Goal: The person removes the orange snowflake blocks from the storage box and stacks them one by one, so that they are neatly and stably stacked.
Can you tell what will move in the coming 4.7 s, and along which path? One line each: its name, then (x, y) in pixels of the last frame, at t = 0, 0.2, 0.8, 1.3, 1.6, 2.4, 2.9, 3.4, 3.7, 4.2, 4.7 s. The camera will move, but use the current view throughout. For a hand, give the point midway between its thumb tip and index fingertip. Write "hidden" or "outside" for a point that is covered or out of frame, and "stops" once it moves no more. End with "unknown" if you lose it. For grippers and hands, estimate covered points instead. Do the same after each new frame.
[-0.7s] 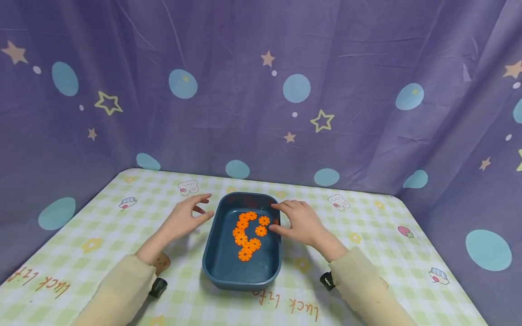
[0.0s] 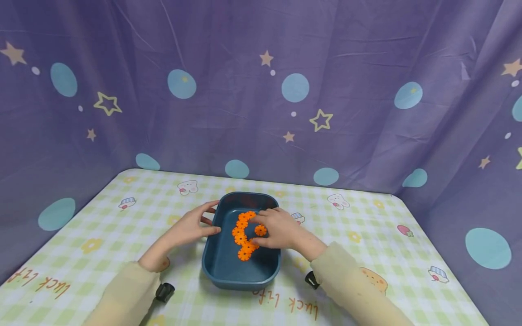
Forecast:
orange snowflake block: (248, 247) (248, 247) (248, 247) (247, 247) (248, 247) (245, 244) (244, 240) (252, 232) (259, 227) (275, 218) (293, 215)
right hand: (244, 233) (241, 238) (240, 249) (240, 250) (240, 251) (238, 247) (237, 242) (244, 234) (250, 230) (267, 219) (284, 217)

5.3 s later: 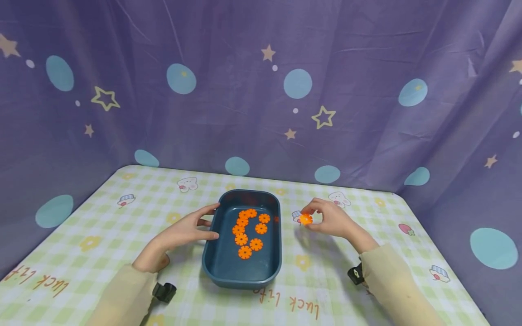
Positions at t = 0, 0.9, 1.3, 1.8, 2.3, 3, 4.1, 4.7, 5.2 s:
orange snowflake block: (306, 219) (311, 225) (315, 229) (317, 235) stops
right hand: (297, 220) (302, 226) (306, 231) (307, 237) (307, 239) (307, 240) (287, 225) (263, 223) (246, 237)

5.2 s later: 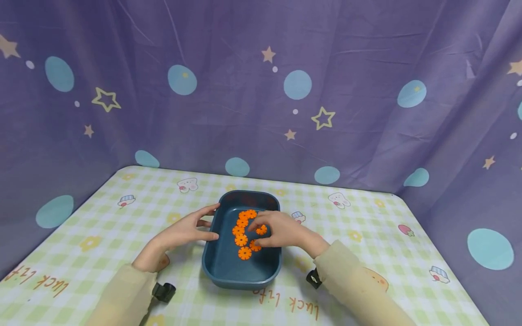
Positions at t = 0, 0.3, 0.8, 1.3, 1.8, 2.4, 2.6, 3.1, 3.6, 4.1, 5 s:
orange snowflake block: (245, 254) (245, 254) (245, 254) (245, 254) (245, 255) (243, 251) (245, 248) (254, 240) (264, 234) (277, 230) (301, 232)
right hand: (246, 237) (240, 246) (238, 252) (239, 255) (240, 256) (237, 252) (239, 249) (247, 242) (256, 236) (269, 230) (294, 233)

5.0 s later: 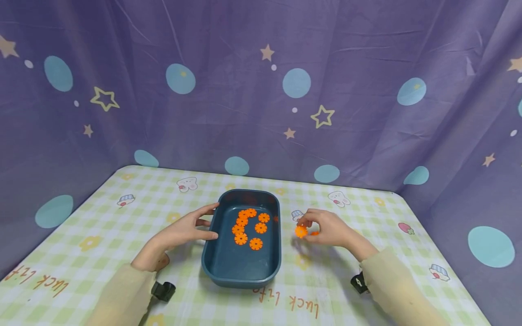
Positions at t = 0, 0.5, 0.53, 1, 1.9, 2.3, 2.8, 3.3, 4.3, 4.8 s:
orange snowflake block: (301, 231) (308, 232) (309, 232) (315, 233) stops
right hand: (294, 232) (301, 233) (302, 233) (308, 234) (309, 239) (309, 239) (309, 239) (300, 227) (260, 221) (247, 236)

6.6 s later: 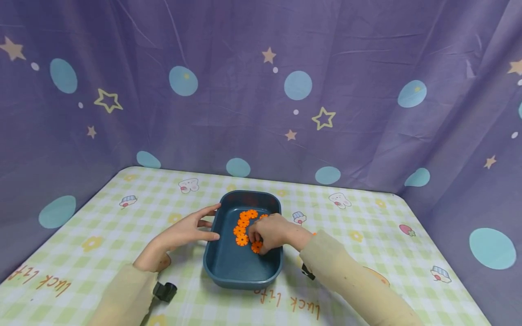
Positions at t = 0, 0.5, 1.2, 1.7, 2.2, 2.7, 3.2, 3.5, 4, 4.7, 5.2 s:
orange snowflake block: (257, 246) (254, 242) (259, 233) (268, 225) (281, 221) (297, 223) (309, 230) (314, 231) (317, 235) stops
right hand: (250, 249) (248, 245) (252, 235) (261, 227) (274, 222) (290, 225) (302, 231) (306, 234) (310, 239) stops

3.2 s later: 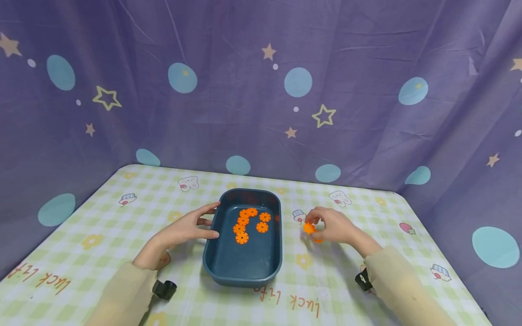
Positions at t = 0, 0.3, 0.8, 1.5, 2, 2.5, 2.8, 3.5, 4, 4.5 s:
orange snowflake block: (309, 228) (314, 230) (317, 234) stops
right hand: (302, 230) (306, 232) (310, 238) (310, 238) (310, 237) (305, 226) (298, 222) (270, 217) (249, 229) (239, 238)

